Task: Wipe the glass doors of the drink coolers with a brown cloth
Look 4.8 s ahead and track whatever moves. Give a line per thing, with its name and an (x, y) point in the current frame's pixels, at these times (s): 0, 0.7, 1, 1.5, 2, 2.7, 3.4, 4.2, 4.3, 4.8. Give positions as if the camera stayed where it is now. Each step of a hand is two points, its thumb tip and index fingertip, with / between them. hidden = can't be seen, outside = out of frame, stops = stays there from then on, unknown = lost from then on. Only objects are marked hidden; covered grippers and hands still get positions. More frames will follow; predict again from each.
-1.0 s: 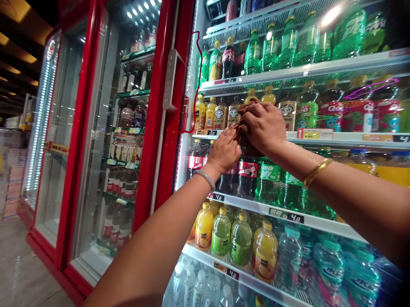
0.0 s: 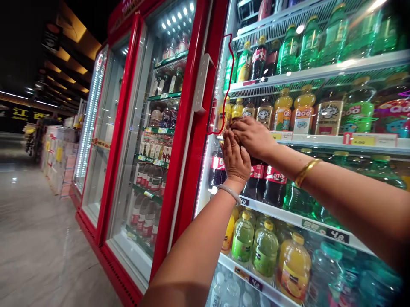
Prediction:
brown cloth: (242, 138) (265, 150) (271, 149) (260, 126) (251, 106) (269, 76) (296, 59) (332, 46) (354, 39) (397, 34)
left hand: (240, 148)/(229, 131) (253, 150)/(248, 134) (254, 151)/(249, 133) (267, 160)/(274, 151) (247, 123)/(250, 106) (251, 103)/(249, 86) (265, 88)/(262, 66) (293, 85)/(297, 54) (297, 86)/(300, 56) (329, 75)/(336, 44)
right hand: (233, 139)/(230, 135) (259, 150)/(253, 136) (267, 163)/(261, 146) unknown

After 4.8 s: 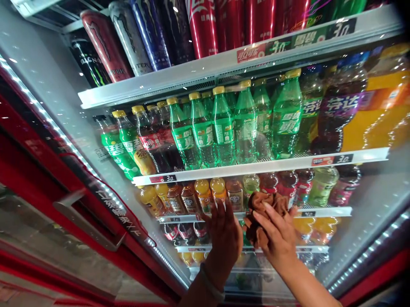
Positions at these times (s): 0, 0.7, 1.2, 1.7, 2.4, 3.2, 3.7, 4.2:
brown cloth: (263, 215) (303, 197) (374, 188) outside (398, 187) outside outside outside
left hand: (229, 219)/(227, 204) (278, 214)/(286, 195) (329, 203)/(345, 181) (349, 205)/(362, 179) (366, 201)/(383, 175) (348, 185)/(374, 158) (350, 183)/(376, 153) (349, 178)/(382, 145)
right hand: (262, 221)/(256, 212) (302, 211)/(293, 201) (359, 205)/(364, 190) (395, 204)/outside (389, 207)/(388, 192) outside outside outside

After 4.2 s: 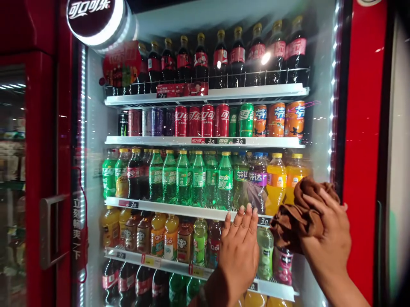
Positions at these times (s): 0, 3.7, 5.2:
brown cloth: (301, 213) (165, 192) (163, 205)
left hand: (248, 237)/(256, 212) (164, 208)/(157, 192) (167, 213)/(166, 206)

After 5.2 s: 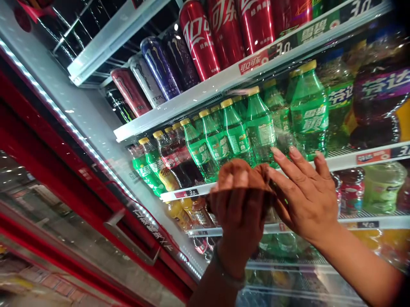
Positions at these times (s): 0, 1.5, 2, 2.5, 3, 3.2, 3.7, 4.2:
brown cloth: (247, 183) (197, 191) (182, 177) (173, 185) (154, 184) (176, 212) (163, 214) (139, 184)
left hand: (261, 190)/(255, 182) (204, 199)/(201, 194) (191, 194)/(188, 186) (185, 198)/(180, 193) (168, 196)/(160, 189) (177, 209)/(172, 206) (164, 210)/(156, 205) (145, 187)/(137, 179)
right hand: (270, 186)/(264, 167) (222, 201)/(211, 184) (224, 200)/(210, 185) unknown

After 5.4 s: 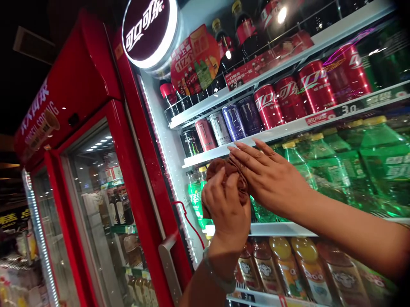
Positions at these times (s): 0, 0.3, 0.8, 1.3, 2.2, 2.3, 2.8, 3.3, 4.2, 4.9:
brown cloth: (227, 177) (211, 154) (249, 137) (280, 141) (349, 131) (354, 106) (391, 83) (394, 79) outside outside
left hand: (229, 179)/(228, 167) (223, 162)/(219, 149) (259, 138)/(254, 119) (244, 138)/(239, 115) (294, 143)/(288, 111) (294, 139)/(288, 107) (322, 129)/(324, 90) (323, 124)/(334, 81) (382, 73)/(385, 20) (404, 72)/(398, 31)
right hand: (243, 176)/(229, 157) (254, 159)/(236, 143) (282, 152)/(262, 119) (289, 143)/(266, 131) (342, 134)/(325, 127) (347, 113)/(328, 106) (382, 93)/(369, 84) (400, 85)/(382, 82) outside outside

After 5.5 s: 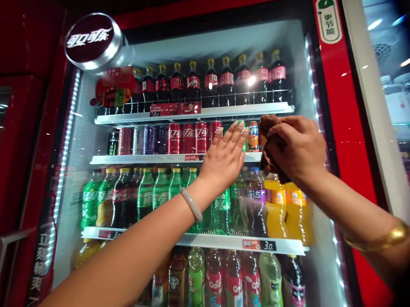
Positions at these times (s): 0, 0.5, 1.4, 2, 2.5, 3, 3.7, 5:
brown cloth: (272, 143) (291, 137) (303, 110) (279, 112) (278, 123) (265, 121) (235, 104) (192, 102)
left hand: (241, 154)/(250, 129) (261, 147)/(262, 123) (278, 134)/(277, 111) (265, 113)/(268, 93) (256, 115)/(261, 95) (236, 117)/(245, 100) (206, 114)/(216, 97) (154, 119)/(162, 100)
right hand: (270, 142)/(268, 139) (288, 138)/(287, 134) (297, 115)/(296, 107) (282, 114)/(278, 108) (274, 122)/(269, 120) (257, 117)/(258, 97) (232, 97)/(232, 84) (188, 96)/(192, 93)

